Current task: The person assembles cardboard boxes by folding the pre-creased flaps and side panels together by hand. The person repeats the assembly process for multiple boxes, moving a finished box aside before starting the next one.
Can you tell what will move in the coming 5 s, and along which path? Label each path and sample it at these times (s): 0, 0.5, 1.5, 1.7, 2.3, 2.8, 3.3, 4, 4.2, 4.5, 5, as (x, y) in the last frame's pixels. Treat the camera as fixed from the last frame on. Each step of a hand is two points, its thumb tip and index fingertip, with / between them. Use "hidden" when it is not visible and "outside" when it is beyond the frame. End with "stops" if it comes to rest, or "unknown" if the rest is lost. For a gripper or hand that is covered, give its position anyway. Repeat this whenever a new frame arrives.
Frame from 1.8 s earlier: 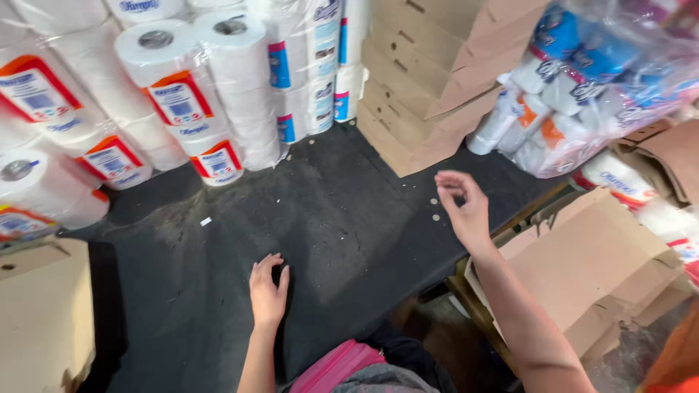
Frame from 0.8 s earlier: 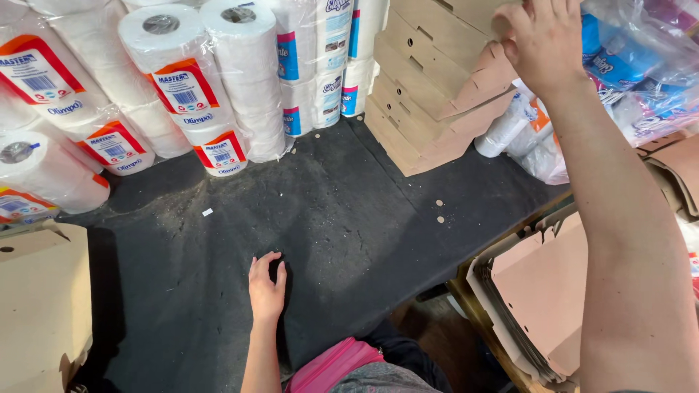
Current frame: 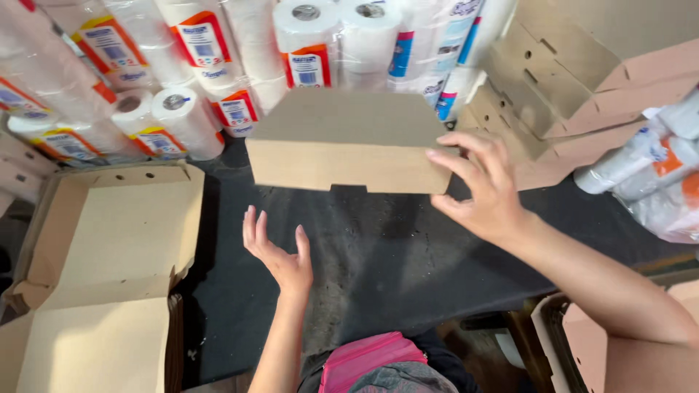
brown cardboard pizza box: (349, 142) (325, 196) (331, 188) (333, 187) (327, 179) (329, 179) (331, 183) (332, 188) (335, 202) (336, 219) (361, 221)
left hand: (299, 225)/(269, 210) (319, 223)/(318, 208) (343, 234)/(338, 222) (338, 235)/(330, 232) (309, 238)/(291, 207) (309, 240)/(293, 214) (286, 224)/(286, 214) (304, 247)/(298, 218) (311, 267)/(301, 260) (321, 314)/(313, 299) (300, 326)/(296, 315)
right hand: (426, 179)/(427, 154) (384, 200)/(377, 167) (381, 181)/(380, 169) (378, 193)/(375, 180) (383, 193)/(394, 199) (387, 186)/(390, 201) (426, 172)/(414, 197) (429, 180)/(416, 206) (412, 176)/(411, 182) (385, 181)/(398, 170) (421, 181)/(429, 194)

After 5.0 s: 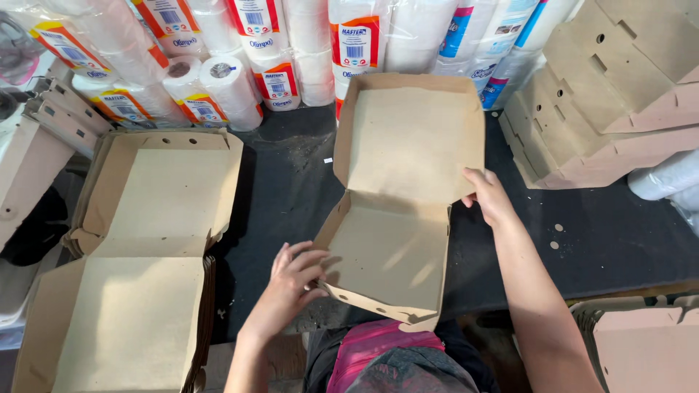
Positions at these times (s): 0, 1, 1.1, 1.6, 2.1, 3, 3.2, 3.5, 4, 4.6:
brown cardboard pizza box: (399, 202) (395, 184) (395, 185) (391, 185) (391, 188) (387, 187) (372, 193) (347, 197) stops
left hand: (331, 298)/(327, 287) (363, 237)/(361, 239) (361, 239)/(359, 238) (365, 241)/(369, 237) (361, 244)/(368, 235) (357, 242)/(363, 234) (335, 245)/(343, 239) (325, 248)/(328, 246) (386, 252)/(388, 244) (383, 252)/(386, 243)
right hand: (463, 168)/(470, 182) (437, 231)/(433, 232) (421, 237)/(415, 235) (383, 239)/(379, 230) (381, 237)/(376, 235) (424, 241)/(424, 224) (436, 240)/(444, 221) (413, 238)/(412, 233) (449, 232)/(455, 223) (451, 234)/(448, 231)

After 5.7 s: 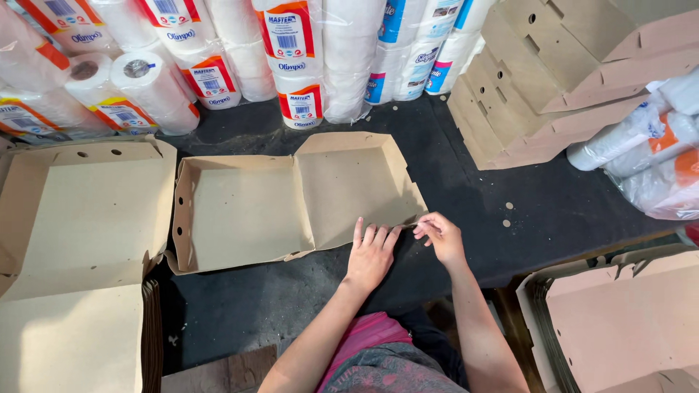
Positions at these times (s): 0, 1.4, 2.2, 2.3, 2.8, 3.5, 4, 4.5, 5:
brown cardboard pizza box: (304, 201) (362, 158) (298, 149) (295, 145) (302, 189) (304, 188) (308, 191) (325, 193) (324, 191)
left hand: (389, 252)/(398, 228) (319, 68)/(326, 78) (203, 266)/(203, 210) (226, 282)/(224, 234) (295, 255)/(278, 237) (332, 226)/(331, 229) (336, 235)/(335, 232) (266, 262)/(262, 261) (233, 260)/(233, 253)
right hand: (419, 224)/(416, 222) (431, 236)/(422, 230) (332, 272)/(350, 269) (351, 248)/(365, 249) (381, 224)/(379, 220) (377, 223)/(377, 221) (380, 228)/(380, 226) (412, 223)/(412, 220) (310, 248)/(298, 244)

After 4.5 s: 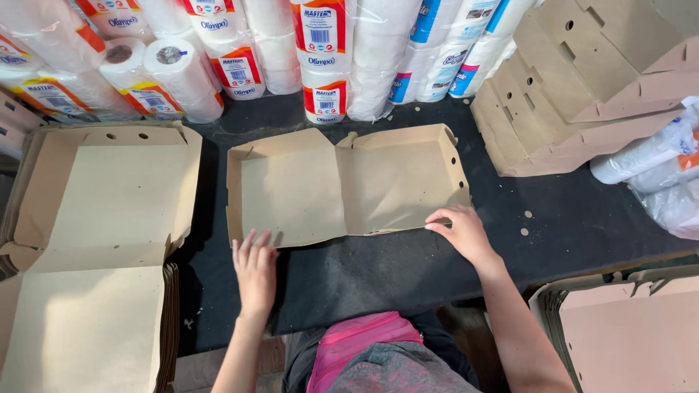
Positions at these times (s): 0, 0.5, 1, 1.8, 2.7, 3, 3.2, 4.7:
brown cardboard pizza box: (343, 187) (340, 187) (339, 188) (342, 193) (282, 233) outside outside (55, 274)
left hand: (281, 251)/(278, 249) (249, 247)/(249, 240) (224, 256)/(232, 255) (224, 235)/(226, 226) (149, 379)/(135, 339) outside outside (348, 230)/(347, 219)
right hand: (429, 223)/(429, 220) (326, 240)/(314, 236) (320, 239)/(310, 242) (394, 251)/(398, 227) (438, 222)/(430, 218) (274, 194)/(265, 189) (175, 182)/(165, 181) (533, 202)/(546, 187)

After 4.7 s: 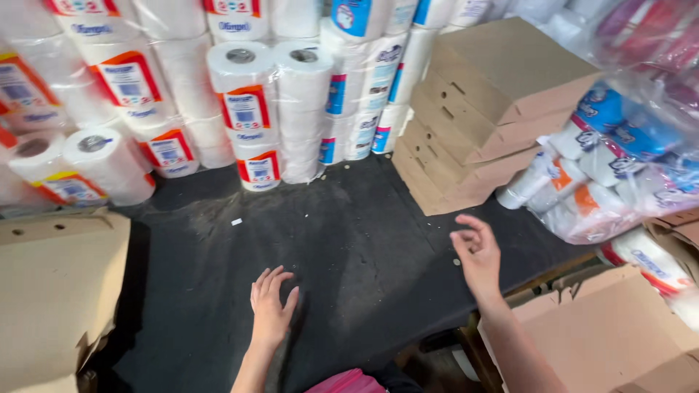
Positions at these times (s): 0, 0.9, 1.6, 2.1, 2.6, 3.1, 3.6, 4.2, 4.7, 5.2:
brown cardboard pizza box: (511, 68) (509, 57) (382, 151) (277, 228) (283, 231) (279, 220) (273, 217) (278, 222) (278, 221) (286, 252)
left hand: (296, 291)/(294, 279) (309, 277)/(296, 262) (297, 274)/(277, 252) (286, 255)/(283, 232) (296, 259)/(293, 241) (270, 271)/(239, 236) (267, 283)/(247, 254) (233, 268)/(228, 273) (206, 266)/(220, 280) (272, 349)/(261, 348)
right hand: (450, 235)/(457, 220) (465, 118)/(502, 67) (438, 209)/(469, 169) (340, 228)/(335, 187) (335, 214)/(330, 192) (338, 221)/(342, 218) (334, 237)/(344, 246) (379, 210)/(368, 233) (386, 219)/(373, 240) (343, 213)/(352, 204)

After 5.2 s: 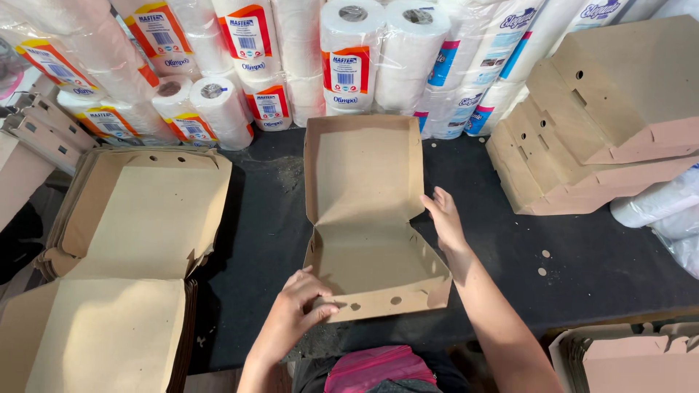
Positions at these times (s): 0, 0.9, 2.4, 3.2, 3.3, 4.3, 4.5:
brown cardboard pizza box: (367, 222) (396, 208) (384, 213) (380, 211) (381, 210) (338, 223) (338, 223)
left hand: (340, 308)/(330, 304) (414, 296)/(402, 271) (363, 264)/(363, 266) (359, 267)/(360, 264) (357, 266)/(360, 262) (349, 281)/(346, 279) (380, 278)/(382, 270)
right hand: (426, 194)/(436, 186) (470, 220)/(475, 208) (418, 259)/(416, 257) (372, 270)/(365, 269) (375, 267)/(370, 267) (397, 268)/(393, 263) (409, 271)/(409, 261)

